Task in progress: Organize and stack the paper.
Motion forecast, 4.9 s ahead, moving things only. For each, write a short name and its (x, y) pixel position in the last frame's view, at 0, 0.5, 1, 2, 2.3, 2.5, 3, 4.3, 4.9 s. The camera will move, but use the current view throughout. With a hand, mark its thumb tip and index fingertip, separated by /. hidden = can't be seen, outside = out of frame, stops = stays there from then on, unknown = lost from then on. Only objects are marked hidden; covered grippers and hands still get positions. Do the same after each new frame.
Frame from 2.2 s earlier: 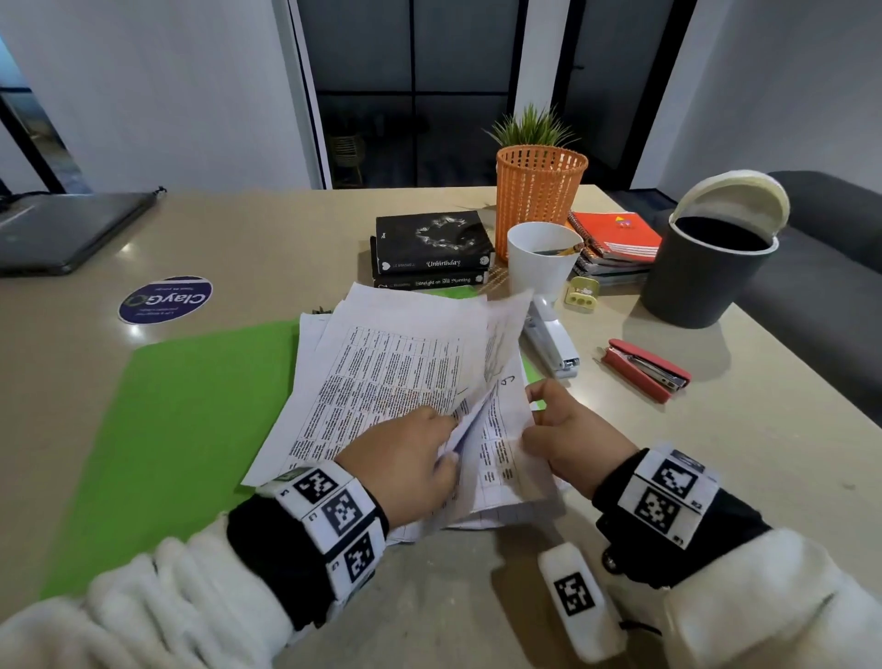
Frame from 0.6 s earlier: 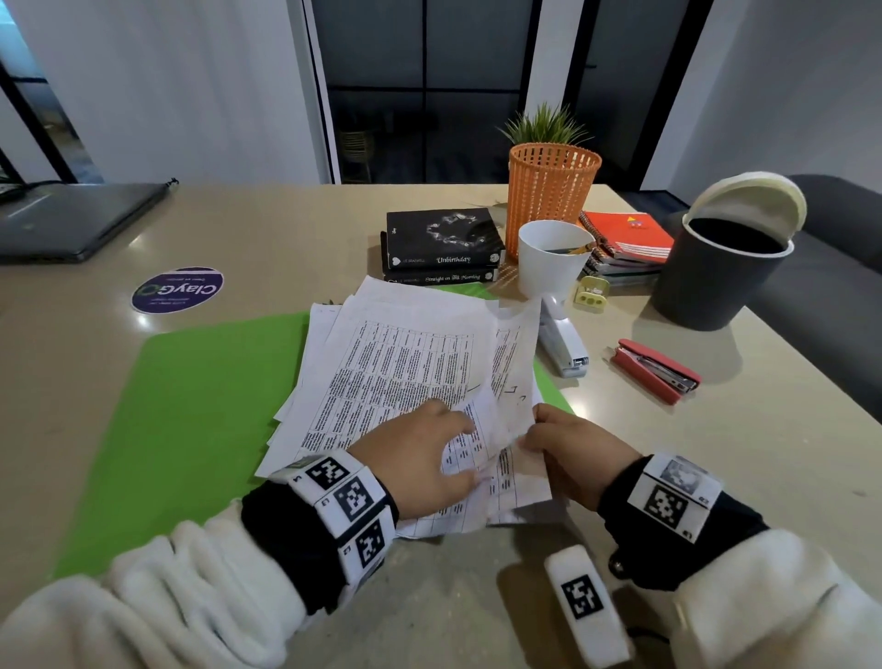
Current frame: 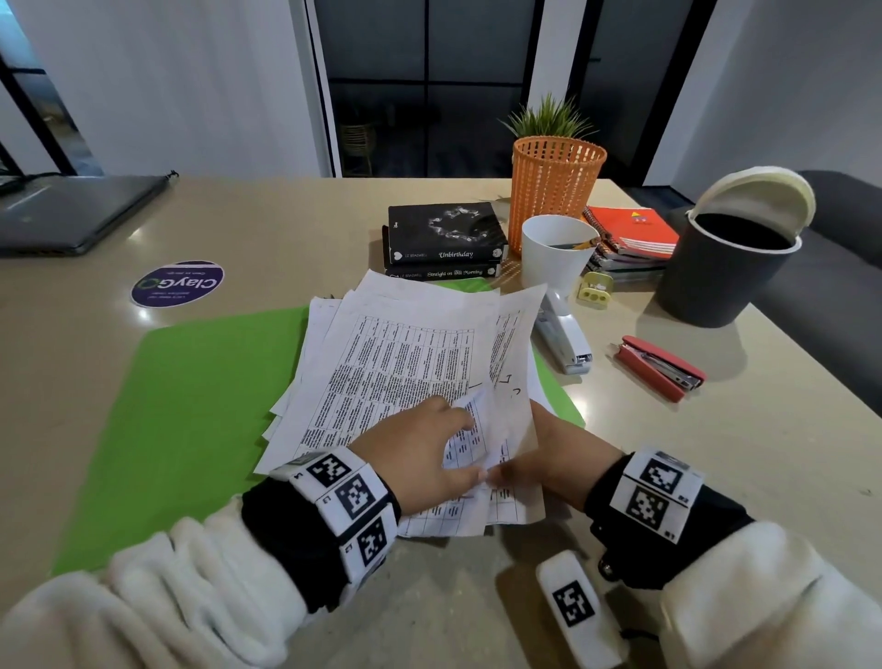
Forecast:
stack of printed white papers: (408, 382) (405, 376) (400, 367) (443, 400) (437, 398) (369, 357) (401, 364) (419, 375) (420, 378)
printed sheet marked 6: (517, 439) (522, 436) (549, 408) (584, 287) (559, 348) (532, 370) (508, 394) hidden hidden
left hand: (493, 465)/(483, 415) (441, 417)/(468, 332) (439, 401)/(459, 310) (416, 364)/(426, 269) (412, 361)/(419, 281) (427, 372)/(446, 294) (466, 399)/(495, 321) (446, 398)/(442, 412) (456, 407)/(456, 407)
right hand: (487, 484)/(482, 416) (495, 484)/(495, 420) (543, 404)/(532, 404) (699, 304)/(671, 306) (666, 363)/(639, 361) (618, 384)/(597, 374) (519, 400)/(512, 379) (527, 412)/(525, 423) (495, 406)/(502, 418)

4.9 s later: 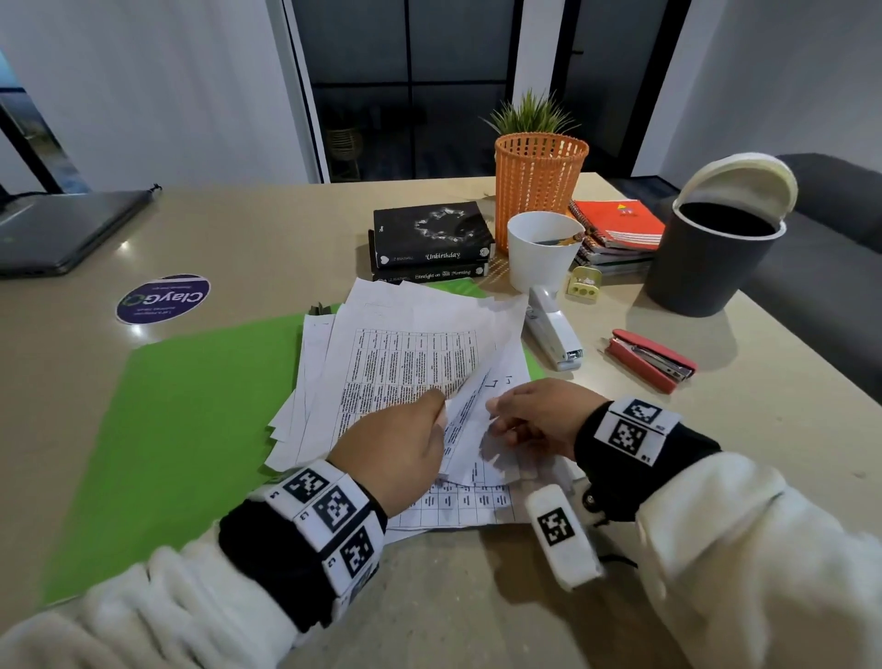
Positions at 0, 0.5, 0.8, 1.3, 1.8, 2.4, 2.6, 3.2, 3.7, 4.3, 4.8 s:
stack of printed white papers: (408, 383) (397, 362) (410, 367) (401, 355) (396, 357) (400, 362) (402, 364) (402, 357) (403, 355) (403, 362) (435, 397)
left hand: (445, 411)/(445, 410) (427, 379)/(434, 377) (482, 405)/(468, 381) (406, 399)/(436, 334) (413, 401)/(443, 323) (464, 406)/(455, 374) (485, 449)/(455, 377) (435, 383)/(417, 412) (438, 382)/(424, 408) (440, 425)/(460, 348) (415, 406)/(437, 340)
right hand: (486, 407)/(493, 420) (511, 403)/(494, 413) (501, 357)/(474, 359) (524, 382)/(524, 390) (496, 394)/(502, 404) (497, 404)/(492, 387) (502, 422)/(487, 387) (542, 437)/(527, 381) (523, 429)/(520, 393) (485, 390)/(475, 385) (524, 435)/(520, 437)

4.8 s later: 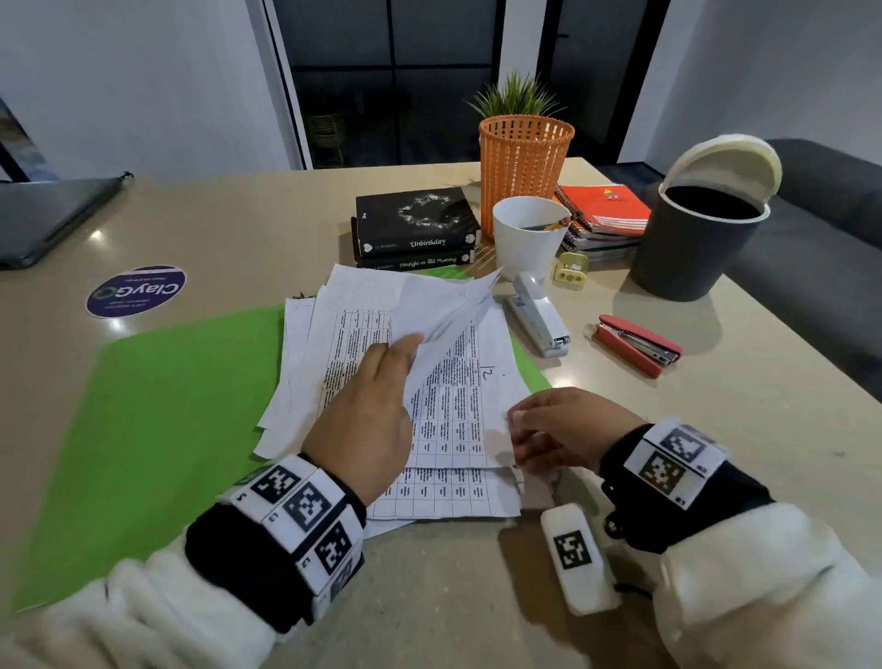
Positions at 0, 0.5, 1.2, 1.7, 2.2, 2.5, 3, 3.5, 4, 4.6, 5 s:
stack of printed white papers: (420, 386) (422, 399) (420, 393) (419, 392) (391, 356) (395, 361) (392, 359) stops
left hand: (399, 396)/(421, 328) (400, 406)/(460, 341) (407, 391)/(420, 312) (414, 399)/(446, 318) (427, 397)/(444, 368) (468, 451)/(453, 373) (415, 414)/(444, 367) stops
right hand: (511, 423)/(508, 424) (480, 431)/(486, 395) (506, 401)/(509, 405) (489, 414)/(501, 404) (458, 421)/(463, 428) (487, 394)/(469, 381) (543, 455)/(542, 468) (525, 452)/(546, 455) (535, 445)/(542, 459) (543, 464)/(542, 464) (541, 446)/(540, 445)

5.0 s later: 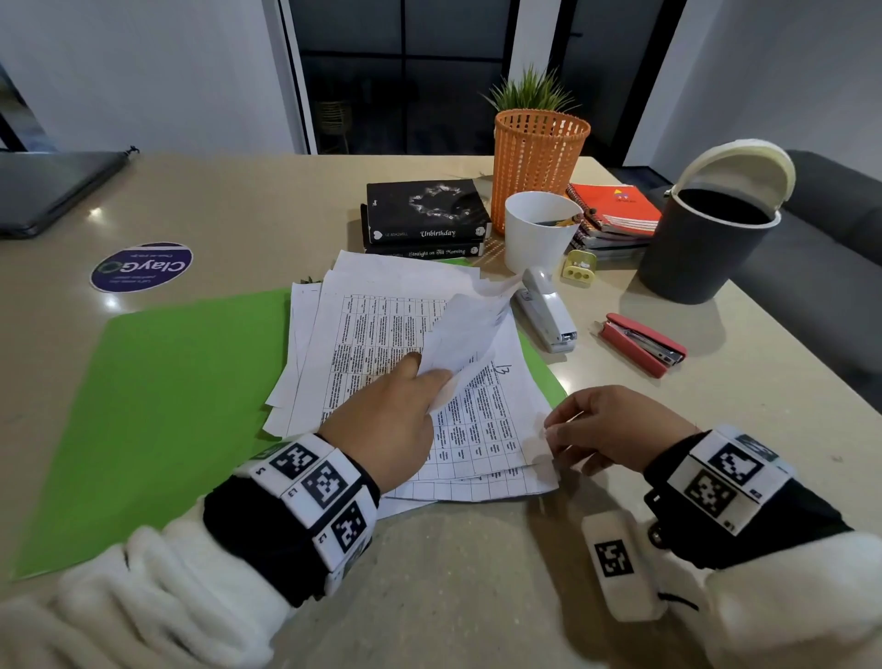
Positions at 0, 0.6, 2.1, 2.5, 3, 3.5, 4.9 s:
printed sheet marked 13: (485, 417) (485, 417) (485, 417) (479, 418) (478, 416) (473, 414) (678, 231)
left hand: (425, 401)/(452, 361) (425, 401)/(454, 363) (431, 400)/(457, 362) (429, 400)/(457, 366) (429, 400)/(459, 365) (426, 400)/(454, 354) (486, 392)/(452, 349)
right hand: (548, 439)/(546, 437) (550, 435)/(543, 438) (542, 426)/(537, 432) (540, 436)/(522, 428) (532, 441)/(514, 432) (502, 402)/(504, 418) (814, 242)/(784, 256)

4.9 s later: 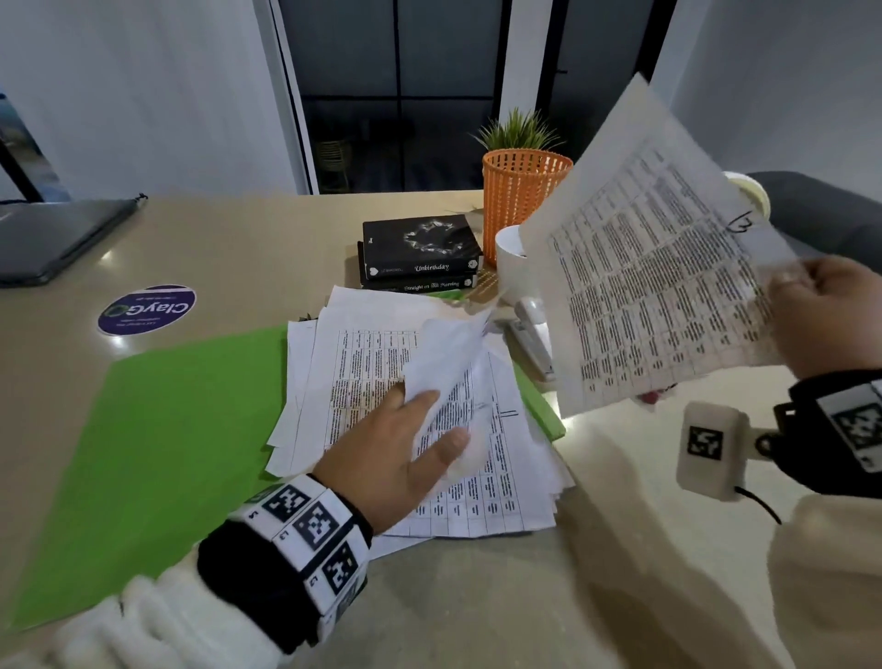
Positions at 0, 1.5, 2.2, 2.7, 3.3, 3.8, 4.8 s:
stack of printed white papers: (394, 378) (365, 379) (389, 385) (390, 372) (389, 377) (388, 375) (416, 395)
printed sheet marked 13: (648, 269) (483, 398) (476, 403) hidden hidden hidden hidden
printed sheet marked 11: (513, 441) hidden hidden (519, 446) (512, 451) (552, 390) (590, 324)
left hand: (474, 428)/(444, 384) (438, 407)/(433, 332) (422, 443)/(455, 356) (394, 492)/(424, 391) (395, 486)/(435, 390) (401, 481)/(439, 404) (430, 405)/(399, 318)
right hand: (783, 273)/(758, 285) (546, 388)/(526, 384) (496, 413)/(496, 426) (527, 442)/(529, 450) (501, 429)/(515, 444) (610, 331)/(608, 343) (717, 312)/(707, 311)

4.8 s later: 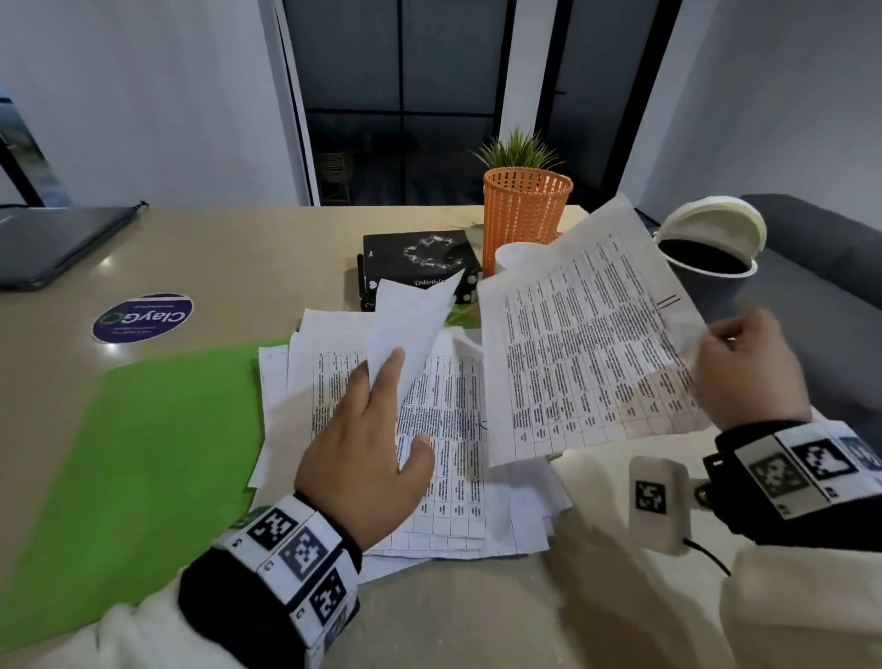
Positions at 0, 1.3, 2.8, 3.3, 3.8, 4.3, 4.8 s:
stack of printed white papers: (413, 414) (380, 399) (391, 409) (413, 422) (425, 419) (415, 423) (416, 425)
printed sheet marked 11: (590, 345) (472, 405) (500, 399) (498, 436) (499, 430) (507, 412) (600, 321)
left hand: (427, 423)/(398, 335) (443, 515)/(431, 395) (446, 483)/(484, 411) (382, 437)/(401, 362) (395, 433)/(418, 434) (393, 419)/(394, 323) (390, 413)/(405, 334)
right hand: (716, 337)/(706, 334) (501, 418)/(478, 393) (508, 443)/(507, 411) (508, 448)/(508, 424) (497, 436)/(515, 419) (534, 391)/(530, 402) (715, 308)/(703, 316)

